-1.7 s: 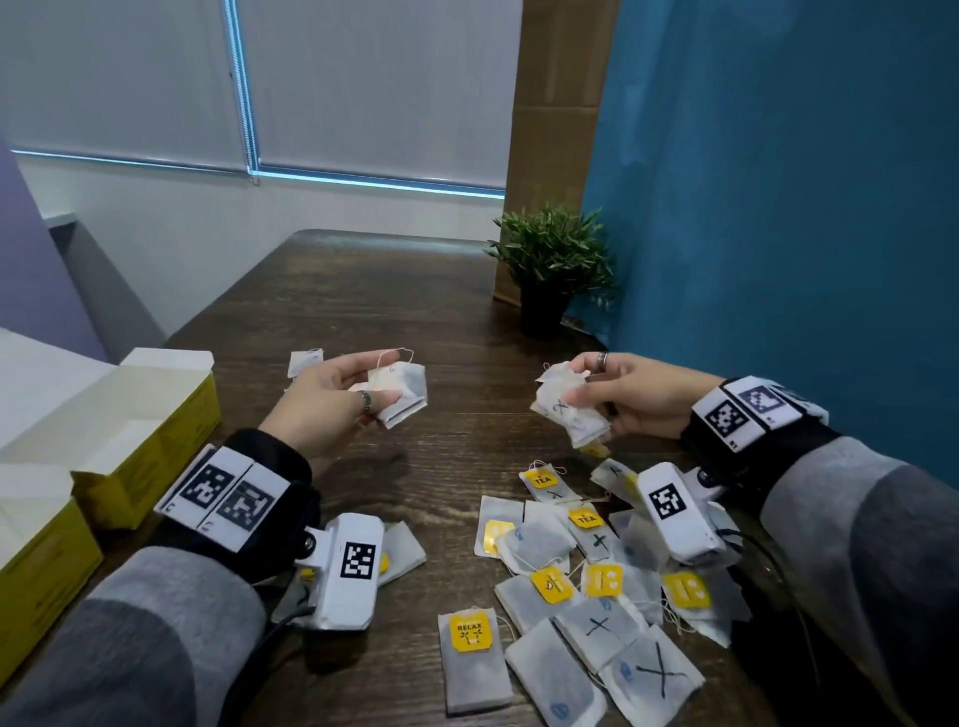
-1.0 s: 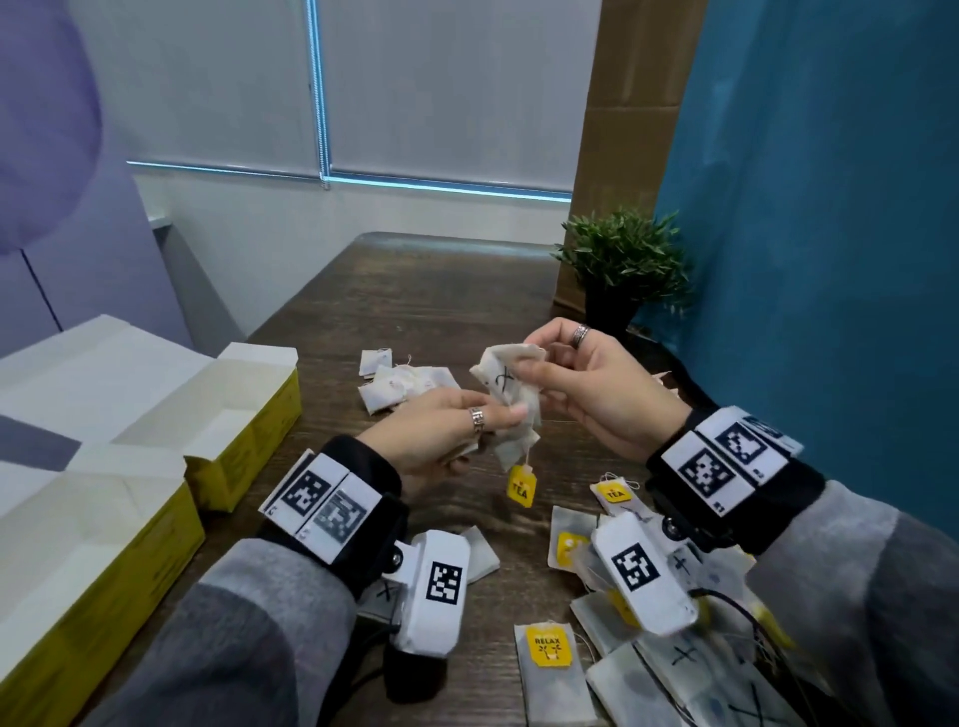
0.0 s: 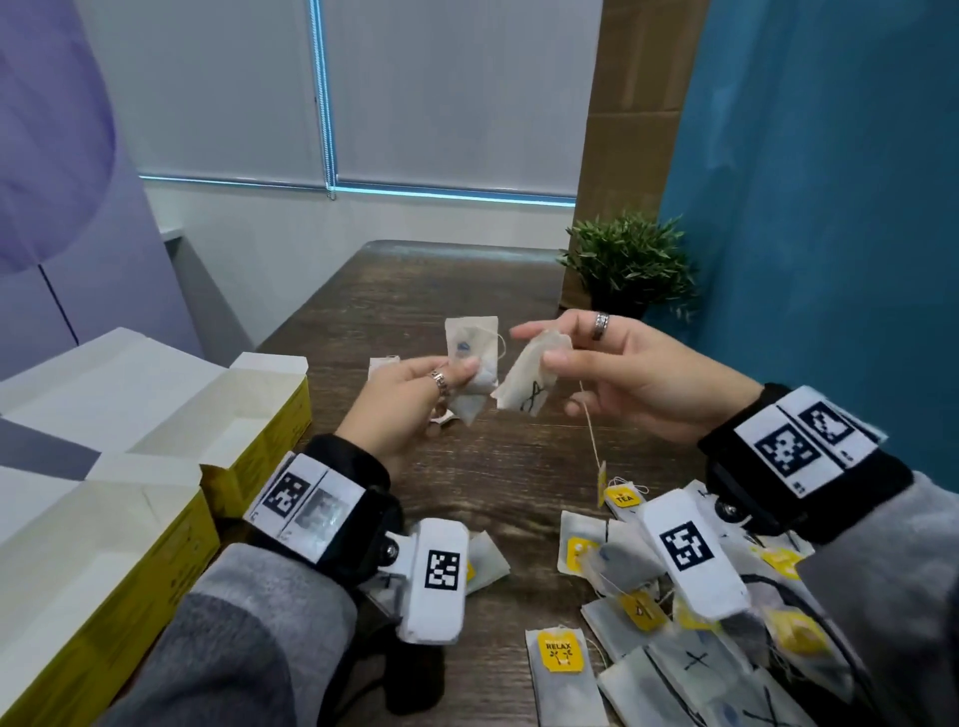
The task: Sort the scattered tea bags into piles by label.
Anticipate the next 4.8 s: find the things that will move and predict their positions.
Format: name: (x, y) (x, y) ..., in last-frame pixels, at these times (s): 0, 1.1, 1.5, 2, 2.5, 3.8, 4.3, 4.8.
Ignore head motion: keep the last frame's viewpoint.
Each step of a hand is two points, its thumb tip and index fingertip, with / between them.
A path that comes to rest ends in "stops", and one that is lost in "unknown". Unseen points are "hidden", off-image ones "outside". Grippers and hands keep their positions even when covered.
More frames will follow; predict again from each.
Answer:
bunch of white tea bags: (472, 360) (462, 366) (441, 369) (426, 396) (415, 398) hidden hidden hidden
X-marked tea bag with dangling tag: (532, 375) (575, 353) (653, 329) (691, 422) (669, 404) hidden hidden hidden
X-marked tea bag with yellow tag: hidden hidden hidden hidden (626, 345) (637, 419) (608, 400) (591, 447)
tea bag with yellow tag and purple mark: (580, 543) (580, 543) (580, 543) (580, 543) (580, 543) (522, 393) (468, 385) (426, 419)
left hand: (481, 361)/(494, 380) (472, 392)/(454, 313) (420, 382)/(442, 334) (419, 405)/(427, 380) (415, 409)/(419, 380) (515, 383)/(556, 379) (485, 366)/(495, 373) (432, 371)/(429, 394)
right hand: (547, 359)/(538, 354) (585, 346)/(590, 342) (650, 320)/(660, 306) (674, 393)/(672, 392) (632, 354)/(647, 349) (624, 428)/(618, 399) (608, 421)/(584, 375) (569, 445)/(556, 441)

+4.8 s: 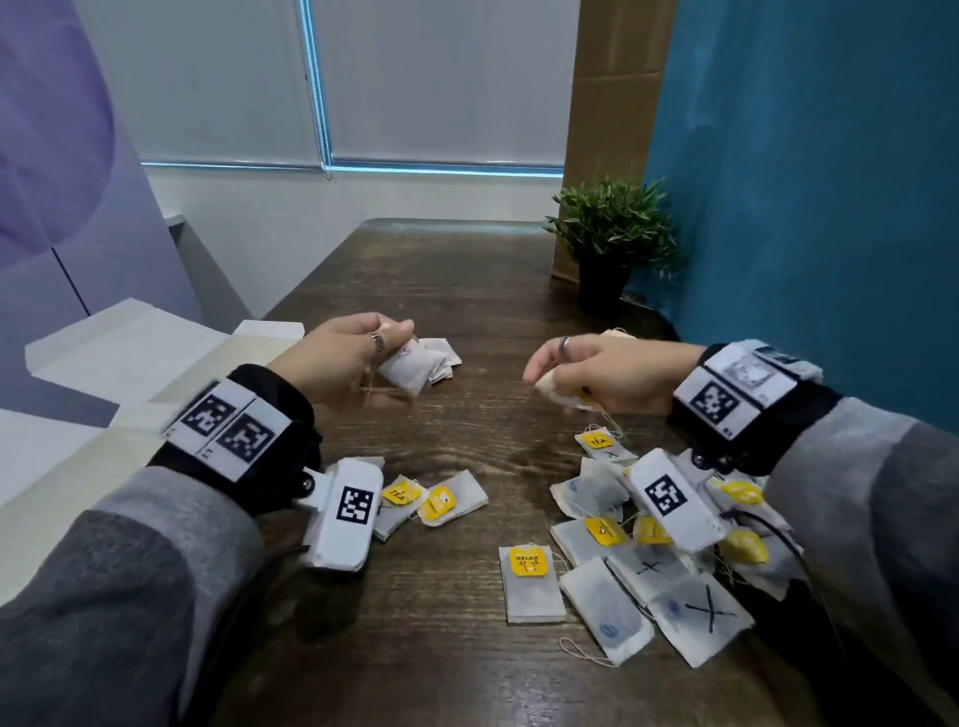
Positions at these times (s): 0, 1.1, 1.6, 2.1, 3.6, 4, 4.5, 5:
X-marked tea bag with yellow tag: (560, 390) hidden hidden (478, 351) (500, 342) (531, 342) (546, 352) (567, 322)
tea bag with yellow tag and purple mark: (408, 366) (452, 338) (445, 329) (373, 322) (390, 346) (365, 409) (396, 373) (420, 305)
tea bag with yellow tag and blue dot: (453, 498) (502, 361) (486, 365) (379, 320) hidden hidden hidden hidden
TEA-tag tea bag with X and blue dot: (397, 505) (397, 505) (397, 505) (397, 505) (437, 367) (472, 368) (486, 376) (495, 339)
tea bag with RELAX tag: (355, 481) (355, 481) (355, 481) (355, 481) (355, 481) (355, 481) (386, 432) (374, 354)
left hand: (412, 324)/(409, 344) (473, 378)/(482, 324) (479, 380)/(466, 302) (385, 343)/(385, 290) (406, 377)/(419, 323) (365, 436)/(377, 387) (383, 419)/(412, 368) (402, 298)/(434, 287)
right hand: (541, 389)/(528, 385) (506, 362)/(514, 367) (491, 377)/(494, 366) (428, 303)/(429, 341) (452, 364)/(450, 353) (485, 361)/(485, 360) (498, 367)/(501, 365) (509, 327)/(515, 327)

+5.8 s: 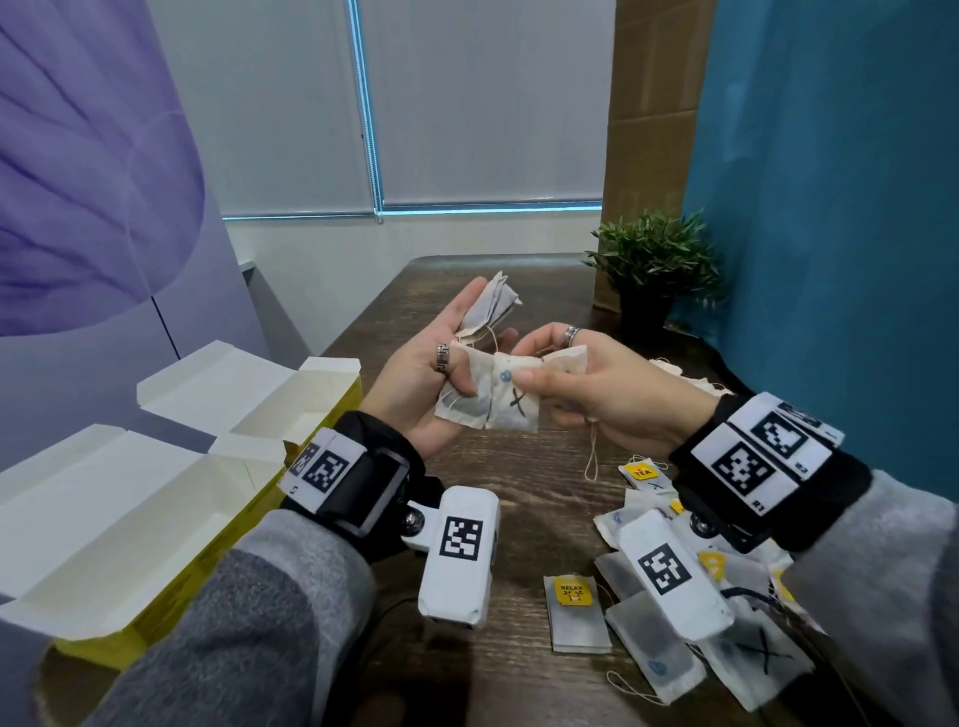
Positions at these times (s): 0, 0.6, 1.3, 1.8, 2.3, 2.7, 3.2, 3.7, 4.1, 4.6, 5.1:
X-marked tea bag with yellow tag: (566, 363) (598, 354) (607, 347) (636, 374) (687, 332) (695, 363) (655, 368) (662, 385) stops
tea bag with yellow tag and purple mark: (489, 307) (493, 323) (496, 359) (420, 375) (446, 355) (442, 369) (442, 371) (464, 363) hidden hidden hidden
TEA-tag tea bag with X and blue dot: (514, 394) (565, 388) (554, 379) (592, 412) (640, 361) (660, 409) stops
tea bag with RELAX tag: (466, 390) (523, 379) (514, 395) (443, 408) (456, 378) (462, 380) (466, 387) (481, 379) hidden hidden hidden
tea bag with RELAX tag: (577, 613) (577, 613) (577, 613) (577, 613) (577, 613) (577, 613) (577, 613) (577, 613) (577, 613) (579, 621) (569, 443)
blue-dot tea bag with yellow label: hidden hidden hidden hidden hidden (753, 542) (753, 542) (753, 542) (753, 542) (739, 507) (725, 471)
left hand: (477, 391)/(498, 280) (491, 355)/(501, 285) (509, 387)/(505, 331) (430, 408)/(425, 357) (438, 384)/(459, 346) (456, 381)/(455, 355) (457, 390)/(457, 354) (472, 390)/(470, 348) (455, 384)/(462, 361) (596, 621)/(624, 563) (561, 439)/(568, 438)
right hand: (514, 374)/(518, 359) (548, 365)/(561, 353) (552, 360)/(565, 350) (590, 397)/(588, 377) (655, 343)/(654, 338) (665, 337)/(663, 364) (660, 355)/(655, 336) (672, 392)/(674, 381) (689, 344)/(678, 375) (738, 557)/(711, 515) (711, 477)/(716, 461)

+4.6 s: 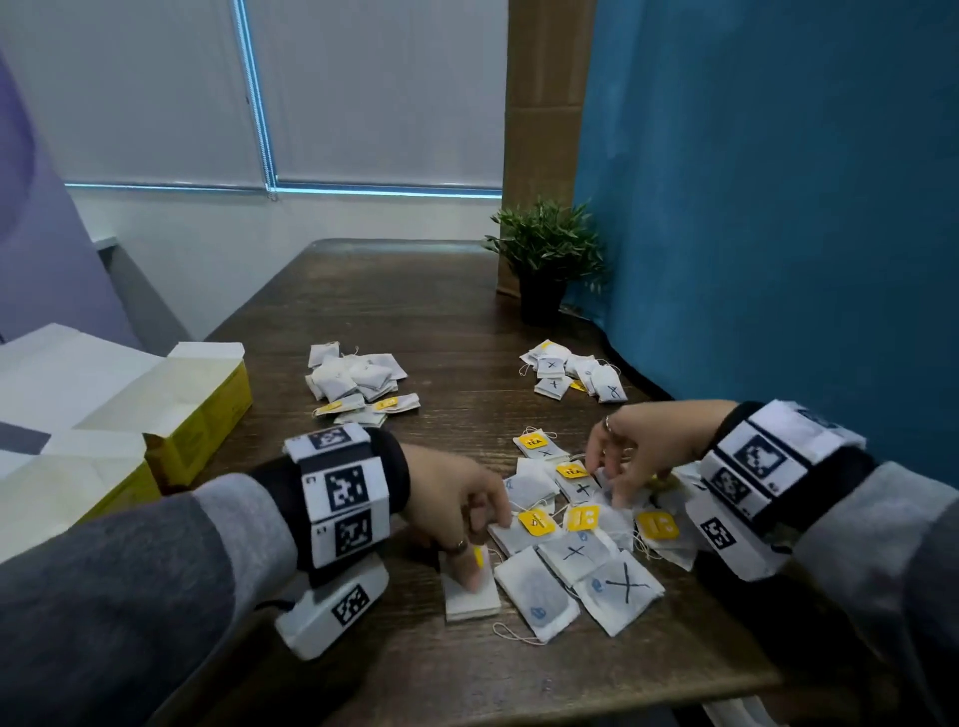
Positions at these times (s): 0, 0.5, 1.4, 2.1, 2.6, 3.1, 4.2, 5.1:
tea bag with RELAX tag: (470, 585) (459, 416) (386, 381) (389, 391) (390, 378) (393, 369) (418, 381) (427, 359)
blue-dot tea bag with yellow label: (613, 465) (601, 434) (506, 349) (493, 360) (485, 370) (447, 367) (458, 360) (419, 396)
left hand: (485, 581)/(514, 525) (452, 413)/(458, 411) (382, 358)/(420, 323) (386, 365)/(430, 350) (376, 348)/(423, 325) (380, 342)/(409, 303) (416, 362)/(438, 351) (429, 404)/(432, 337)
right hand: (611, 509)/(590, 475) (588, 440)/(592, 425) (478, 354)/(490, 349) (487, 371)/(492, 364) (472, 370)/(491, 364) (436, 361)/(460, 355) (437, 365)/(463, 363) (576, 417)/(579, 410)

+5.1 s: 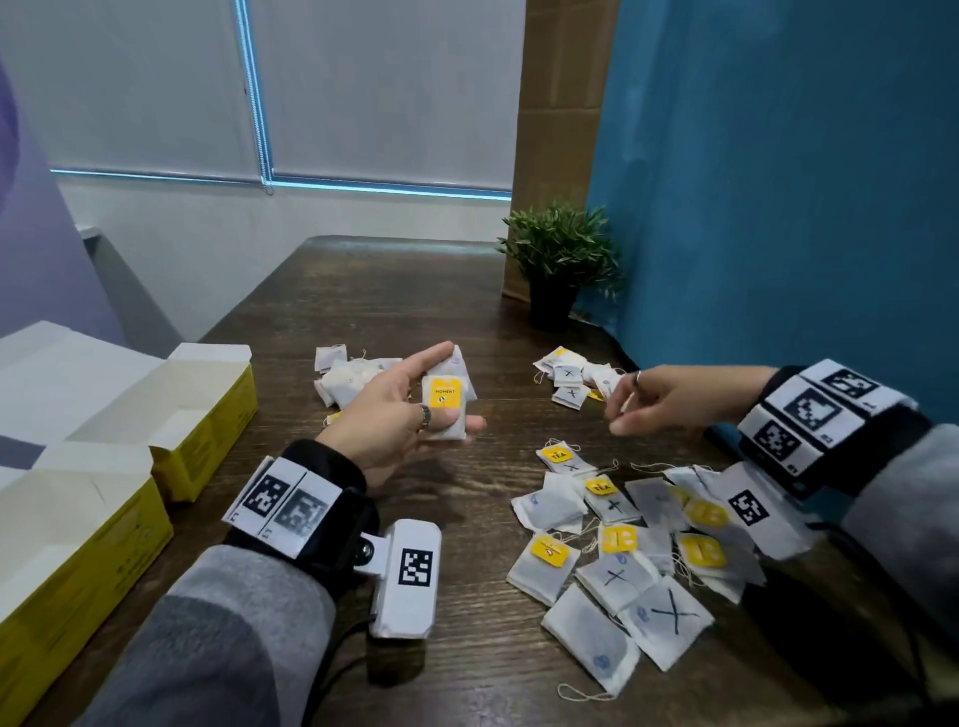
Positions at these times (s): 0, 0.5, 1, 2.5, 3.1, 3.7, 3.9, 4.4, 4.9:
blue-dot tea bag with yellow label: (444, 406) (441, 407) (419, 392) (406, 400) (280, 386) (384, 363) (491, 416) hidden hidden
white tea bag with string: (653, 501) (650, 500) (566, 394) (495, 361) (431, 324) hidden hidden hidden hidden
rounded white tea bag: (548, 508) (548, 508) (548, 508) (548, 508) (548, 508) (548, 508) (548, 508) (558, 523) (562, 480)
tea bag with yellow tag: (704, 513) (704, 513) (704, 513) (704, 513) (704, 513) (704, 513) (704, 513) (671, 520) (629, 479)
left hand: (458, 417)/(459, 344) (451, 427)/(465, 345) (409, 409)/(448, 333) (415, 380)/(460, 333) (291, 364)/(279, 358) (398, 373)/(405, 357) (504, 430)/(509, 405) (553, 500)/(538, 474) (509, 446)/(530, 450)
right hand: (609, 432)/(609, 423) (647, 524)/(642, 498) (553, 389)/(563, 372) (486, 347)/(486, 321) (431, 320)/(442, 312) (531, 384)/(522, 400) (599, 468)/(580, 458) (659, 550)/(629, 518) (621, 529)/(607, 507)

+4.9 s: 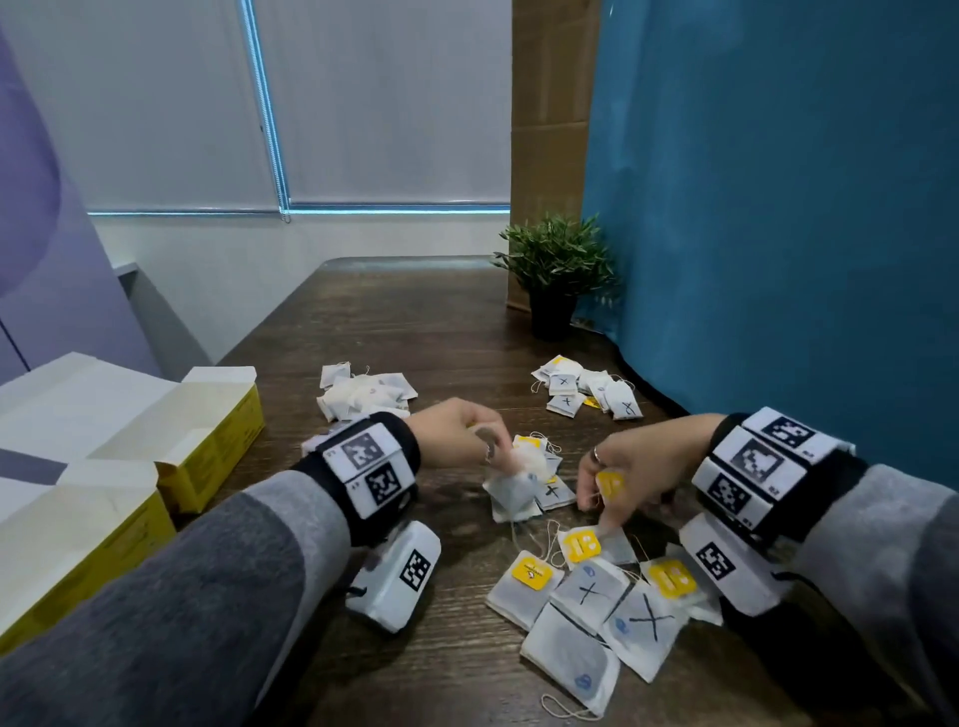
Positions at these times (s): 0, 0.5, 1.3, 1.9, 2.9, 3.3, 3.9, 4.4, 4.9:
blue-dot tea bag with yellow label: hidden hidden (374, 392) (395, 380) (395, 389) (385, 382) (377, 372) (365, 362) (387, 377)
rounded white tea bag: (514, 484) (437, 418) (396, 426) (415, 428) (400, 436) hidden hidden hidden hidden
tea bag with yellow B tag: (593, 544) (559, 417) (508, 371) (480, 394) (444, 409) (422, 428) (431, 406) (438, 393) (484, 365)
tea bag with yellow tag: (611, 484) (595, 388) (550, 366) (530, 376) (488, 391) (456, 405) (460, 424) (475, 395) (519, 368)
left hand: (491, 454)/(508, 457) (440, 408)/(451, 401) (416, 393)/(418, 384) (432, 379)/(452, 380) (428, 405)/(430, 393) (423, 387)/(430, 374) (406, 392)/(427, 353) (393, 378)/(411, 340) (405, 389)/(377, 347)
right hand: (600, 534)/(591, 513) (563, 420)/(566, 406) (503, 376)/(513, 370) (495, 381)/(482, 386) (494, 379)/(495, 371) (451, 396)/(459, 387) (431, 416)/(436, 408) (449, 392)/(458, 389) (497, 361)/(499, 362)

